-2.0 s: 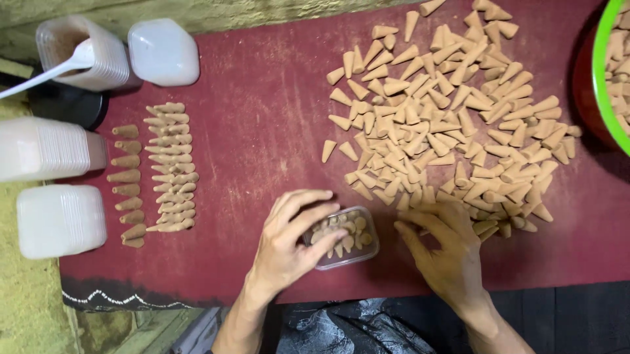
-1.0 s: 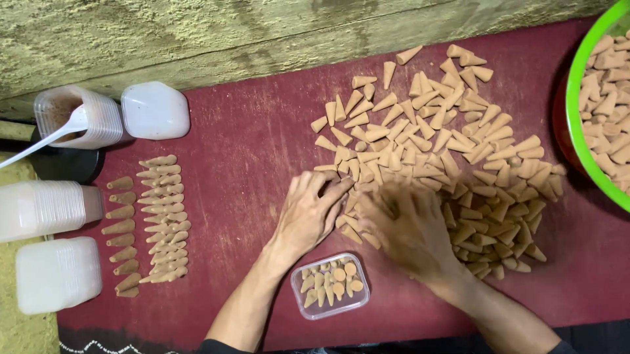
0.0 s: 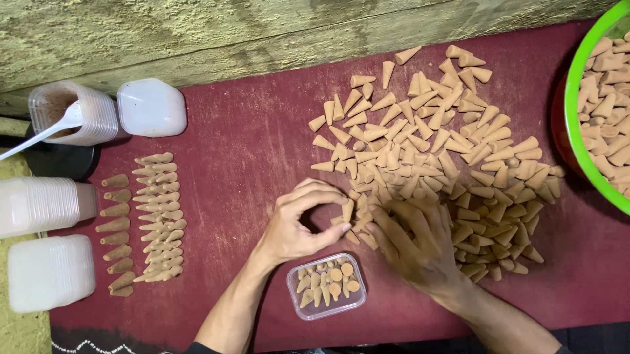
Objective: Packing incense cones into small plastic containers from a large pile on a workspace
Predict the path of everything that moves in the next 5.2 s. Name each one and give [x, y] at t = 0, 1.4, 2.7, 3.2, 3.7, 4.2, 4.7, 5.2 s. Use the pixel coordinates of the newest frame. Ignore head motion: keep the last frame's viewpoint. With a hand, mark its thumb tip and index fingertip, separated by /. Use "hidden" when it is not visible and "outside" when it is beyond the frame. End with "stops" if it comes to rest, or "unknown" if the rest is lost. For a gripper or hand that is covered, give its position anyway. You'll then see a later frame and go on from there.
left hand: [349, 227]/[345, 202] [359, 216]/[357, 189] [361, 215]/[357, 185] [357, 211]/[354, 185] [404, 203]/[410, 187] [405, 194]/[406, 183] [470, 184]/[476, 162] [459, 174]/[484, 148]
right hand: [372, 226]/[376, 208] [382, 212]/[390, 202] [425, 191]/[430, 173] [415, 194]/[420, 193] [412, 201]/[416, 180] [503, 173]/[508, 158] [495, 184]/[502, 159] [484, 187]/[489, 168]

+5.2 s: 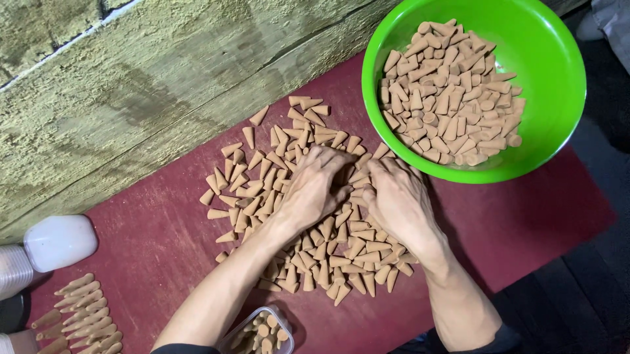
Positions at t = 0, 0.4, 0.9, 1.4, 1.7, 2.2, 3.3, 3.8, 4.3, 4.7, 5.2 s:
tan incense cone: hidden hidden hidden hidden hidden [316, 194] [301, 209] [249, 291] [226, 353] [224, 348] hidden
left hand: [344, 192]/[351, 164] [340, 187]/[347, 153] [331, 169]/[325, 146] [330, 172]/[328, 154] [334, 201]/[334, 180] [315, 223]/[318, 206] [300, 215]/[297, 206] [245, 298]/[245, 287] outside/[216, 343] outside outside/[248, 350]
right hand: [367, 196]/[367, 177] [365, 189]/[364, 169] [350, 185]/[367, 161] [345, 186]/[362, 163] [335, 196]/[347, 163] [329, 205]/[326, 192] [310, 223]/[308, 211] [254, 293]/[251, 285] outside/[226, 347] [229, 353]/[222, 341] outside/[226, 351]

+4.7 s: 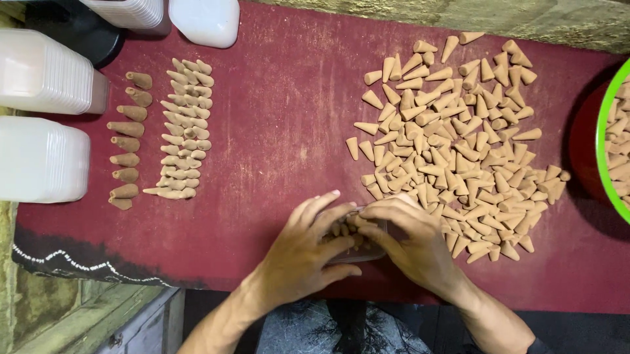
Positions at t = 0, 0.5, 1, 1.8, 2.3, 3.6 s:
left hand: [362, 273]/[358, 240] [372, 275]/[371, 236] [367, 273]/[364, 244] [363, 272]/[353, 243] [350, 243]/[348, 224] [348, 240]/[348, 226]
right hand: [360, 229]/[362, 215] [354, 237]/[356, 226] [354, 236]/[348, 220] [357, 238]/[356, 233] [355, 233]/[357, 230] [358, 239]/[356, 226]

